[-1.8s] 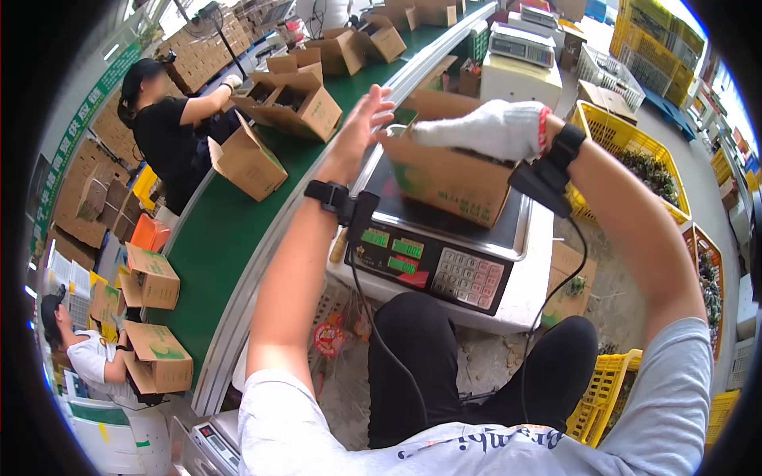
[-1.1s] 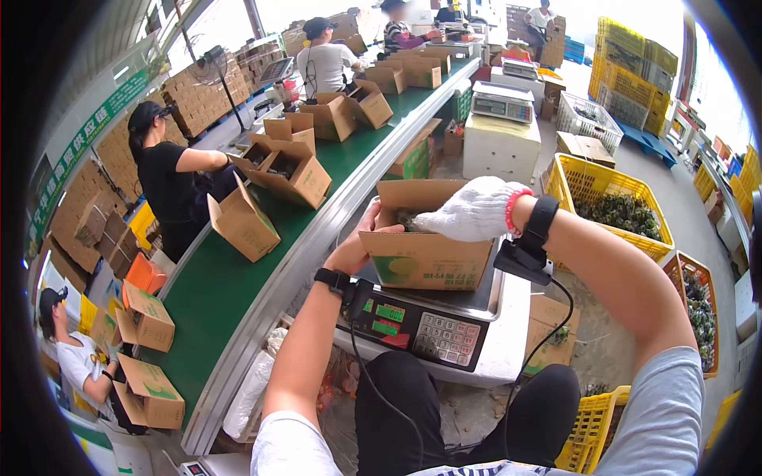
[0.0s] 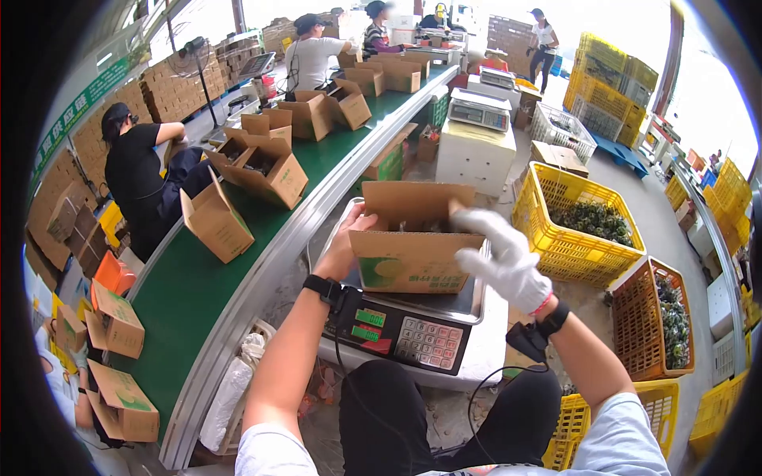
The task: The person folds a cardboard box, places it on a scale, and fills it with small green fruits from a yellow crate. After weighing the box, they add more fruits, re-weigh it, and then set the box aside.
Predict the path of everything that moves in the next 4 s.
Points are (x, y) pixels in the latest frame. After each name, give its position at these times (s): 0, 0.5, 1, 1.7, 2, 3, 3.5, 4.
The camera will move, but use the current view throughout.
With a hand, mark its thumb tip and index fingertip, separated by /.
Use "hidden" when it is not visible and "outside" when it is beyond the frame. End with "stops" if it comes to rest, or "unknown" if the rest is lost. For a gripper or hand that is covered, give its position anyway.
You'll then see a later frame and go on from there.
brown cardboard box with green print: (414, 240) (421, 241) (408, 245) (234, 207) (242, 211) stops
left hand: (373, 213)/(376, 202) (337, 226)/(373, 226) (345, 230)/(368, 238) (216, 202)/(226, 219) (226, 203)/(223, 217) (544, 345)/(542, 348) (539, 347)/(536, 350) (533, 337)/(529, 342)
right hand: (463, 252)/(465, 217) (466, 244)/(461, 236) (493, 243)/(486, 225) (570, 326)/(567, 330) (552, 345)/(564, 328) (549, 363)/(554, 365) (518, 369)/(528, 353) (537, 357)/(550, 349)

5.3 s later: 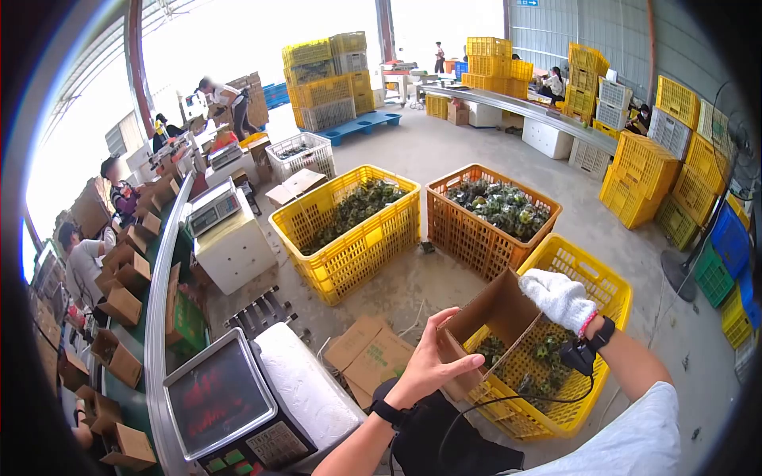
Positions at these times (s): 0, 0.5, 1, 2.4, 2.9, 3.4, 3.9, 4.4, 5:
brown cardboard box with green print: (491, 331) (479, 333) (490, 330) (521, 346) (518, 349) (517, 350) (517, 350) (524, 344) (462, 295)
left hand: (482, 359)/(454, 311) (471, 342)/(449, 301) (484, 369)/(482, 330) (519, 336)/(488, 341) (511, 339)/(485, 350) (511, 341)/(485, 351) (511, 339)/(484, 349) (517, 333)/(491, 343) (428, 337)/(459, 326)
right hand: (526, 283)/(524, 281) (521, 332)/(517, 315) (511, 315)/(512, 293) (538, 342)/(536, 342) (533, 290)/(541, 278) (547, 322)/(545, 314) (553, 334)/(564, 332) (545, 336)/(535, 339) (501, 292)/(481, 268)

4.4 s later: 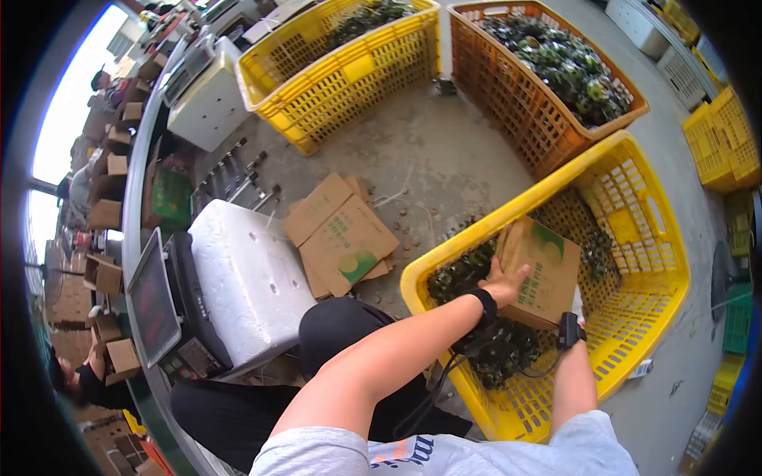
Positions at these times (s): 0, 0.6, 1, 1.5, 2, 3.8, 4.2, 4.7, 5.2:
brown cardboard box with green print: (537, 271) (367, 255) (109, 315) (115, 325) (120, 328) (118, 325) (118, 325) (125, 313) (118, 314)
left hand: (529, 267)/(491, 257) (281, 327)/(369, 301) (136, 344)/(144, 302) (94, 392)/(93, 377) (99, 330)/(100, 320) (117, 397)/(122, 387) (97, 333)/(110, 308) (118, 318)/(131, 310) (98, 326)/(113, 321)
right hand: (568, 275)/(555, 270) outside/(188, 401) (87, 364)/(83, 345) (108, 340)/(102, 325) (104, 369)/(102, 336) (488, 287)/(500, 272) (105, 309)/(112, 257) (111, 316)/(122, 274) (120, 318)/(121, 277)

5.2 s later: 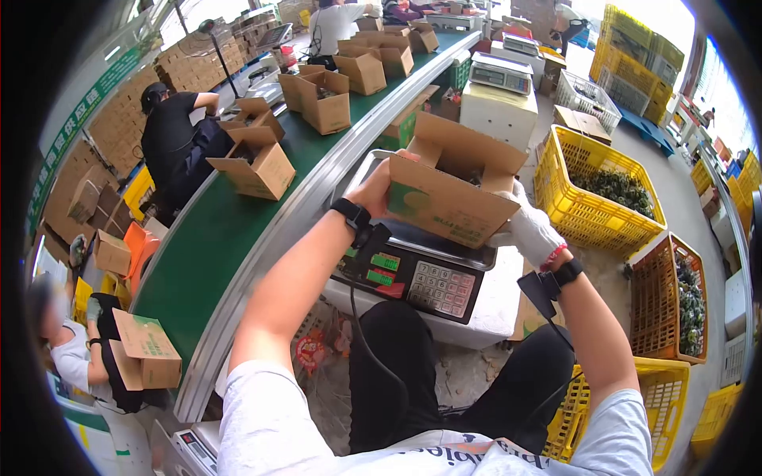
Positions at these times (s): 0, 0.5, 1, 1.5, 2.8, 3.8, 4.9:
brown cardboard box with green print: (455, 183) (226, 222) (231, 196) (327, 149) stops
brown cardboard box with green print: (533, 317) (533, 317) (533, 317) (544, 295) (664, 383) (651, 371) (638, 415)
left hand: (414, 151)/(428, 174) (201, 254)/(225, 233) (210, 199)/(221, 223) (330, 211)/(337, 209) (642, 386)/(650, 344) (636, 369)/(645, 332) (635, 425)/(651, 393)
right hand: (498, 204)/(502, 179) (525, 245)/(519, 219) (593, 322)/(597, 324) (556, 326)/(565, 330) (685, 378)/(682, 374) (655, 381)/(673, 368) (620, 441)/(618, 456)

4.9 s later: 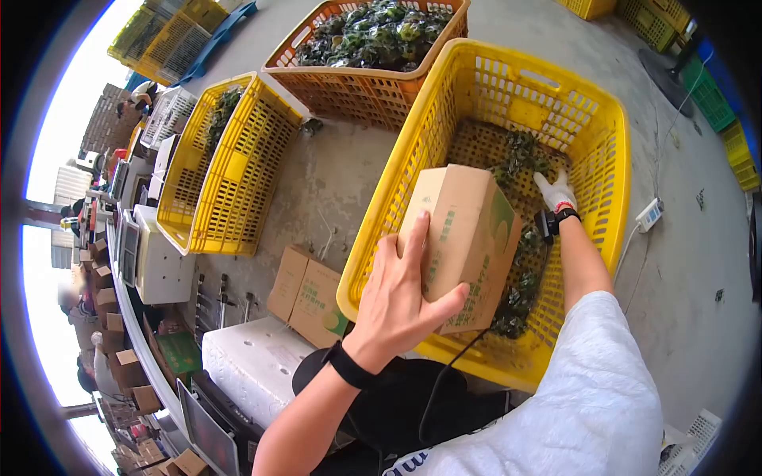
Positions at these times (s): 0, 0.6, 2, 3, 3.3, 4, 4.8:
brown cardboard box with green print: (458, 248) (405, 149) (441, 239) (446, 242) (460, 244) (335, 265) (183, 464)
left hand: (463, 292)/(417, 217) (401, 203)/(336, 126) (451, 231)/(424, 198) (443, 229)/(410, 223) (450, 232)/(416, 223) (282, 321)/(306, 259) outside/(199, 446)
right hand: (539, 176)/(565, 172) (440, 173)/(451, 152) (534, 273)/(523, 264) (515, 221)/(531, 213) (504, 234)/(493, 233) (398, 160)/(411, 76) outside

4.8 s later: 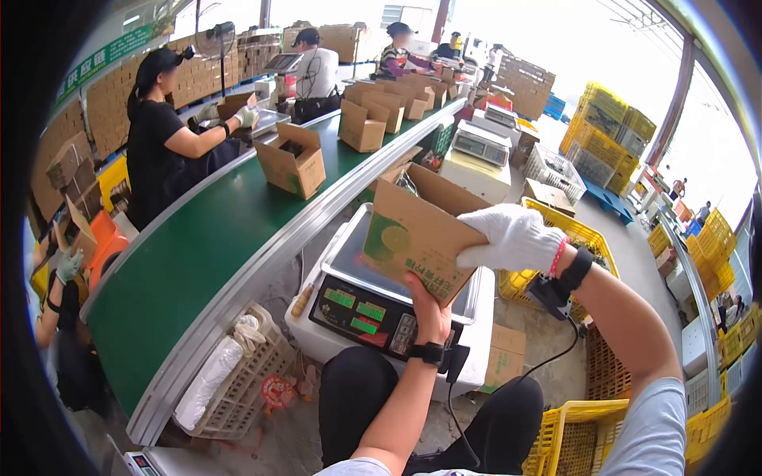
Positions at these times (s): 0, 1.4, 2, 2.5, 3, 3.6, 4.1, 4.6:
brown cardboard box with green print: (424, 233) (428, 237) (428, 237) (426, 238) (424, 242) (423, 249) (448, 246) (311, 198)
plastic-wrapped green fruit: hidden hidden hidden hidden hidden (465, 237) (462, 238) (492, 322)
left hand: (404, 277)/(425, 259) (515, 340)/(513, 351) (439, 258)/(441, 267) (377, 195)/(395, 206) (389, 235)/(394, 232) (394, 223)/(393, 237) (418, 208)/(423, 249) (268, 209)/(298, 209)
right hand: (467, 262)/(458, 231) (606, 380)/(609, 373) (609, 411)/(607, 411) (465, 265)/(468, 231) (453, 271)/(456, 256) (469, 223)/(460, 214) (472, 232)/(462, 247) (553, 284)/(543, 282)

